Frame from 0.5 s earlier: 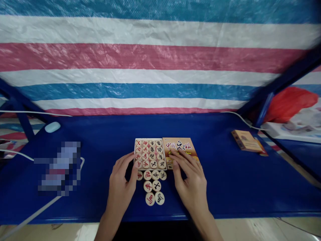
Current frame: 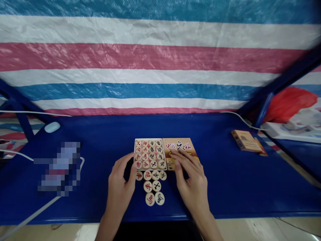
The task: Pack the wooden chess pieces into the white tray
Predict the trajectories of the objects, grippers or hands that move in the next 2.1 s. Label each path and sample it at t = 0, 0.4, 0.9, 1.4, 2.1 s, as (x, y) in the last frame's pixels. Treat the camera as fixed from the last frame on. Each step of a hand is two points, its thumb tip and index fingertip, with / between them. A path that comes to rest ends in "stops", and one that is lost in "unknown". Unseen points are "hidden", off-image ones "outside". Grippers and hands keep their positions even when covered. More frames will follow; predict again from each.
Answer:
round wooden chess piece with red character: (139, 175) (139, 175) (134, 186) (146, 168) (147, 169)
round wooden chess piece with black character: (163, 175) (163, 175) (169, 185) (157, 169) (156, 169)
left hand: (134, 164)/(135, 155) (133, 186)/(138, 176) (131, 192)/(131, 181) (141, 174)/(144, 165) (144, 174)/(146, 165)
right hand: (177, 163)/(171, 155) (172, 189)/(165, 173) (171, 193)/(170, 180) (162, 175)/(159, 165) (160, 175)/(157, 163)

